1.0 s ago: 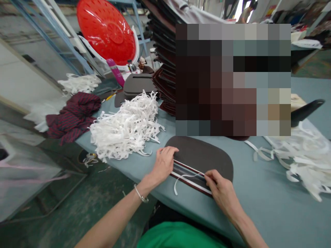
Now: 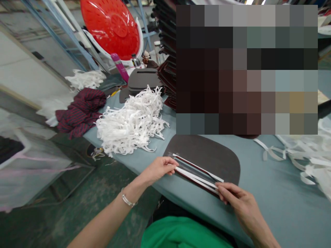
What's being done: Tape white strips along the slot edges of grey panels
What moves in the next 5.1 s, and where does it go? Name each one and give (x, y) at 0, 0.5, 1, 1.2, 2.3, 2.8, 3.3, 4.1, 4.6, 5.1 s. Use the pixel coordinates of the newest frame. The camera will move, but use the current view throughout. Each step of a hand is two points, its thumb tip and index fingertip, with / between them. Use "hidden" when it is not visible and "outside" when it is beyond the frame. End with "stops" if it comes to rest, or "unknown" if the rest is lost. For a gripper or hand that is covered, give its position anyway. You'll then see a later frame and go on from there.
left hand: (177, 166)/(178, 166) (171, 161)/(172, 163) (169, 159)/(170, 161) (170, 159)/(171, 161) (195, 182)/(195, 169) (212, 194)/(213, 175) (220, 200)/(220, 179) (221, 199)/(219, 179) stops
right hand: (219, 187)/(216, 187) (222, 189)/(222, 191) (221, 187)/(221, 190) (221, 187)/(221, 190) (223, 183)/(219, 181) (223, 178)/(221, 182) (226, 180)/(225, 180) (224, 178)/(226, 180) stops

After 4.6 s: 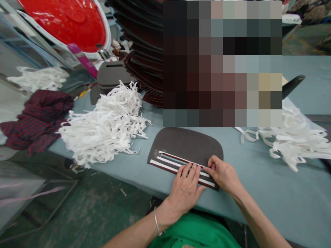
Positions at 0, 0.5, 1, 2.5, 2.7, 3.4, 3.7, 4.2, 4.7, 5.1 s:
white tape strip: (179, 165) (179, 165) (179, 165) (179, 165) (179, 165) (180, 170) (182, 172) (180, 170) stops
left hand: (205, 187)/(201, 168) (205, 185)/(203, 168) (163, 166)/(164, 157) (157, 164)/(159, 157) (157, 164)/(159, 158) (159, 164)/(162, 160) (160, 165)/(164, 163) (198, 189)/(203, 183) stops
right hand: (207, 167)/(210, 168) (207, 167)/(210, 166) (206, 168)/(205, 170) (162, 163)/(157, 161) (172, 170)/(166, 165) (209, 190)/(201, 183) (211, 186)/(203, 182) (205, 180)/(204, 180) (205, 177)/(205, 180) (204, 179)/(203, 182)

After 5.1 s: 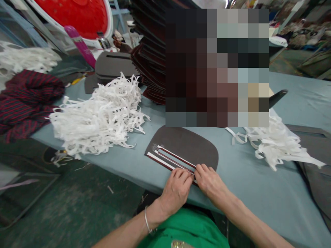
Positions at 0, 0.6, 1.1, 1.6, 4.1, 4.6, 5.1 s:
grey slotted panel with brown reverse: (314, 165) (314, 165) (314, 165) (314, 165) (314, 165) hidden outside
left hand: (192, 183)/(196, 179) (191, 182)/(195, 179) (191, 182)/(195, 176) (192, 184)/(198, 175) (224, 197)/(228, 191) unknown
right hand: (198, 175)/(197, 177) (197, 175)/(197, 179) (198, 174)/(197, 178) (206, 183)/(198, 178) outside outside unknown

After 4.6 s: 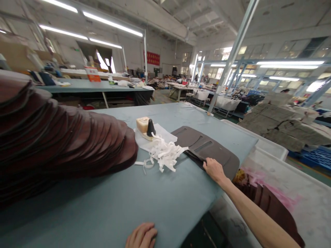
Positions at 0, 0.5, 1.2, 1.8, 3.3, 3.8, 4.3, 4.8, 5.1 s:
grey slotted panel with brown reverse: (212, 152) (186, 189) outside outside outside stops
curled white tape strip: (145, 164) (145, 164) (145, 164) (145, 164) (145, 163) (132, 176) (123, 183) (112, 185) (112, 185)
white tape strip: hidden hidden hidden hidden hidden (146, 161) (145, 163) (146, 169) (144, 179)

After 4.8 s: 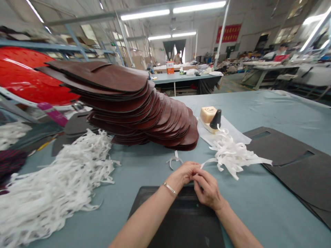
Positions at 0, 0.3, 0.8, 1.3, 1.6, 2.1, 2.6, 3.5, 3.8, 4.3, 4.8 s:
grey slotted panel with brown reverse: (177, 220) (177, 220) (177, 220) (177, 220) (177, 220) (177, 220) (177, 220) (160, 235) (160, 231) (160, 237) (161, 239)
white tape strip: (208, 161) (203, 170) (165, 199) (145, 210) (151, 197) (156, 192) (162, 189) (139, 192) (145, 198) (145, 201) (148, 203)
left hand: (204, 168)/(201, 169) (195, 173)/(194, 171) (176, 192)/(177, 194) (142, 206)/(144, 207) (139, 191)/(141, 194) (140, 191)/(140, 194) (142, 190)/(141, 194) (143, 198)/(147, 187) (140, 198)/(144, 187) (141, 197)/(147, 183) (141, 197)/(147, 184)
right hand: (197, 181)/(190, 177) (215, 166)/(211, 160) (181, 186)/(179, 188) (190, 199)/(196, 206) (194, 195)/(198, 197) (197, 191)/(201, 197) (201, 191)/(202, 196) (168, 191)/(175, 189) (152, 186)/(150, 186) (150, 193)/(148, 189) (201, 212)/(194, 206)

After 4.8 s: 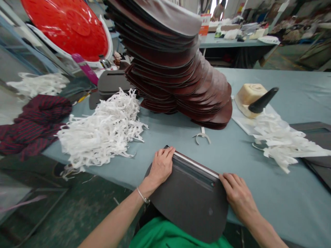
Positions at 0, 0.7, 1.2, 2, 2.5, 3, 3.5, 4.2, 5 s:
grey slotted panel with brown reverse: (189, 193) (185, 184) (187, 187) stops
white tape strip: (195, 164) (202, 170) (190, 156) stops
white tape strip: hidden hidden (141, 142) (170, 166) (190, 184) (188, 173) (187, 168) stops
left hand: (172, 159)/(177, 150) (170, 158)/(175, 151) (126, 145)/(123, 133) (149, 144)/(150, 137) (191, 178)/(189, 184) (169, 171)/(169, 175) (162, 159)/(163, 162) (162, 159)/(161, 162) (175, 177)/(178, 163)
right hand: (228, 185)/(221, 179) (178, 159)/(174, 154) (145, 141)/(144, 142) (188, 178)/(188, 182) (195, 181)/(197, 189) (208, 172)/(204, 172) (208, 175)/(211, 179) (209, 172)/(211, 178) (211, 173)/(213, 179)

